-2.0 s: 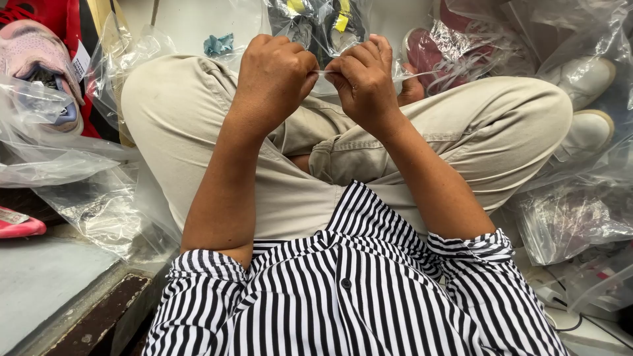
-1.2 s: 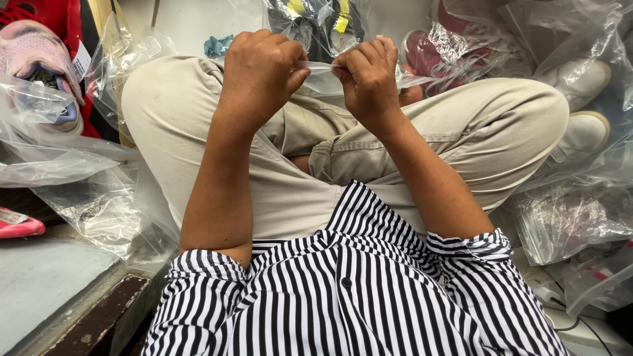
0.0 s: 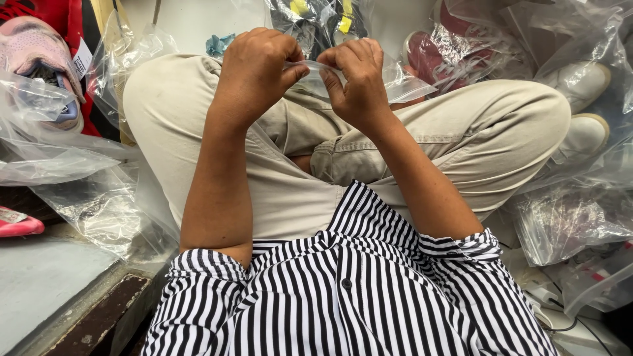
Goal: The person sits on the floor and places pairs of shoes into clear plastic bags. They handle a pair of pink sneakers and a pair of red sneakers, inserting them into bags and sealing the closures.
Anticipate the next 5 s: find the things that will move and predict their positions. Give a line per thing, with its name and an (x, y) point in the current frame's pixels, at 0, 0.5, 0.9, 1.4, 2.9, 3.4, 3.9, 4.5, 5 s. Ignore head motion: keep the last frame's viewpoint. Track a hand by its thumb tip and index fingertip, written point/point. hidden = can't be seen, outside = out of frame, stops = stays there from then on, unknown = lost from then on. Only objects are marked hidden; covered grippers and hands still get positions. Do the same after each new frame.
clear bag of black shoes with yellow tabs: (320, 34) (315, 32) (314, 31) (309, 30) (309, 32) (311, 32) (314, 28) (314, 27) (304, 35)
left hand: (308, 71)/(293, 63) (306, 71)/(292, 66) (305, 74)/(295, 54) (299, 64)/(288, 59) (296, 60)/(289, 59) (294, 56)/(288, 56) (298, 51)/(290, 53) (284, 25)/(282, 40) (218, 4)/(225, 17)
right hand: (324, 67)/(324, 66) (310, 64)/(314, 67) (321, 59)/(323, 65) (306, 60)/(312, 63) (305, 57)/(313, 59) (310, 54)/(315, 61) (303, 55)/(309, 60) (306, 54)/(310, 59) (328, 71)/(339, 76)

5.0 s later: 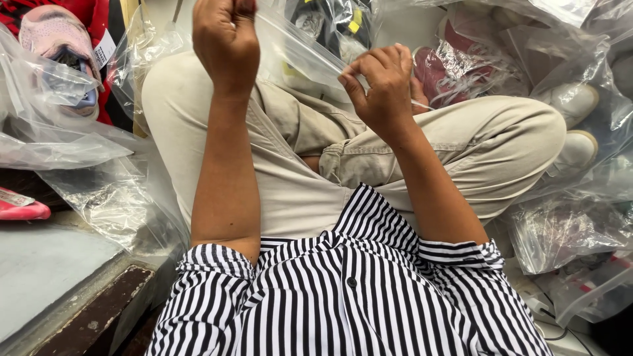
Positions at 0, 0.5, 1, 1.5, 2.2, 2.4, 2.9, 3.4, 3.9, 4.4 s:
clear bag of black shoes with yellow tabs: (321, 38) (316, 42) (313, 40) (319, 36) (558, 80) outside outside hidden hidden hidden
clear plastic zip bag: hidden hidden hidden hidden hidden hidden hidden hidden (17, 80) (45, 103)
left hand: (243, 2)/(249, 15) outside/(208, 12) outside/(182, 16) (279, 51)/(266, 32) outside/(627, 148) outside (526, 112)/(540, 107) outside (91, 63)/(11, 52) (97, 57)/(102, 62)
right hand: (342, 73)/(351, 78) (378, 100)/(389, 104) (412, 86)/(408, 107) (318, 97)/(312, 91) (461, 117)/(482, 105) (571, 160)/(613, 165) (576, 116)/(607, 116) (403, 60)/(411, 34) (214, 115)/(195, 97) (242, 124)/(224, 99)

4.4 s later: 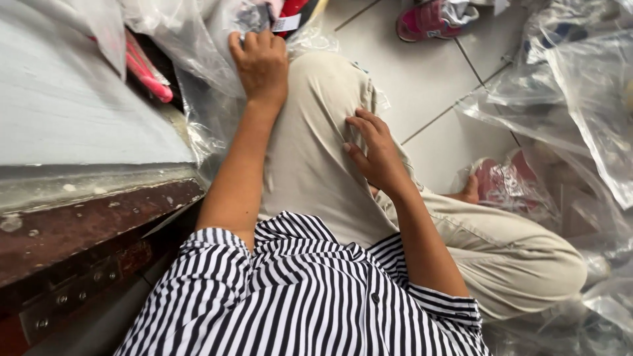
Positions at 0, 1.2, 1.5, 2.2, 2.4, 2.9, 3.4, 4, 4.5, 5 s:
clear plastic zip bag: (220, 44) (484, 93) (477, 108) (488, 99) (467, 96) (510, 123) (516, 107) (450, 115) (421, 82) (414, 68)
left hand: (277, 39)/(277, 44) outside/(412, 13) (430, 45)/(414, 57) outside/(413, 2) outside (512, 62)/(556, 54) (479, 72)/(478, 58) (387, 149)/(395, 141) (407, 137)/(390, 129) (422, 109)/(406, 105)
right hand: (348, 145)/(348, 121) (535, 145)/(527, 146) (554, 139)/(532, 146) (567, 162)/(553, 162) (525, 174)/(551, 155) (569, 72)/(552, 89) outside (422, 155)/(448, 137) (429, 141)/(417, 120) (462, 38)/(454, 23)

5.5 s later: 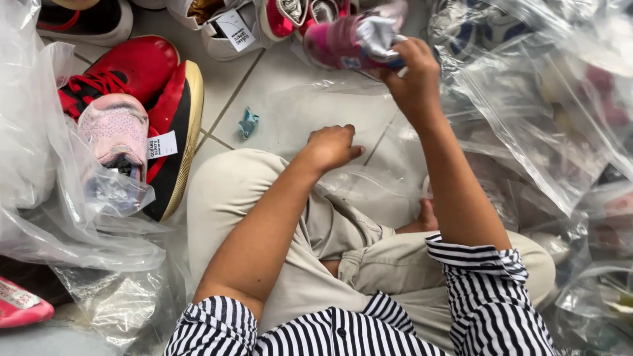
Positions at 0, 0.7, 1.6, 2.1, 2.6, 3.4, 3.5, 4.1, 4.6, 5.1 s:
clear plastic zip bag: (341, 124) (337, 124) (346, 133) (388, 152) (393, 164) (374, 143) (368, 138) (349, 122) (363, 130) (383, 147)
small magenta sneaker with N logo: (354, 43) (438, 180) (462, 231) (436, 236) (383, 174) (378, 109) stops
small magenta sneaker with N logo: hidden hidden hidden hidden hidden hidden hidden outside (466, 100) (397, 192)
left hand: (364, 149)/(347, 142) (369, 210)/(363, 207) (365, 191)/(374, 179) (399, 184)/(394, 177) (415, 215)/(423, 205) (403, 183)/(409, 179) (394, 155)/(401, 156) (389, 131)/(398, 137) (404, 139)/(403, 141) (432, 224)/(433, 215)
right hand: (375, 69)/(390, 51) (440, 204)/(466, 207) (470, 265)/(494, 266) (447, 263)/(474, 262) (395, 213)/(417, 209) (386, 208)/(391, 189) (388, 206)/(389, 184) (373, 15)/outside (483, 145)/(516, 132) (402, 219)/(416, 210)

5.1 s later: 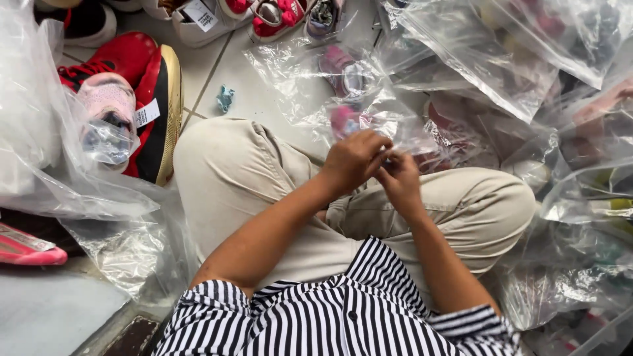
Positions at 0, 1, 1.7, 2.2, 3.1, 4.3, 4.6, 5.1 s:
clear plastic zip bag: (331, 89) (343, 109) (356, 114) (410, 158) (338, 120) (361, 114) stops
small magenta sneaker with N logo: (343, 71) (343, 71) (343, 71) (367, 148) hidden hidden hidden hidden
small magenta sneaker with N logo: (348, 124) (312, 84) (312, 84) (344, 160) (323, 95) stops
left hand: (389, 152)/(389, 143) (357, 195)/(366, 153) (318, 163)/(310, 148) (316, 144)/(295, 105) (269, 98)/(260, 104) (400, 119)/(391, 135) (403, 128)/(401, 127) (404, 130)/(402, 128)
right hand: (373, 165)/(385, 155) (426, 163)/(427, 164) (434, 148)/(432, 134) (561, 117)/(569, 123) (417, 123)/(414, 121) (429, 121)/(427, 128) (428, 122)/(426, 128) (433, 125)/(428, 127)

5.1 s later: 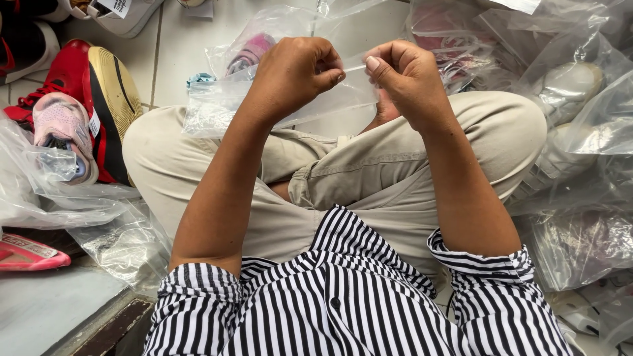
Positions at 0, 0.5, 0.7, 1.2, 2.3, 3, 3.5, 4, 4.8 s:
left hand: (338, 76)/(335, 75) (343, 71)/(338, 74) (342, 68)/(334, 78) (345, 80)/(335, 75) (355, 84)/(339, 76) (353, 79)/(347, 80) (357, 77)/(353, 79) (357, 81)/(355, 83) (350, 89)/(348, 89)
right hand: (370, 61)/(366, 64) (373, 66)/(369, 65) (373, 57)/(366, 65) (374, 68)/(368, 67) (379, 69)/(375, 68) (382, 72)/(379, 75) (376, 77)/(375, 78) (374, 78)/(373, 80) (371, 84)/(369, 83)

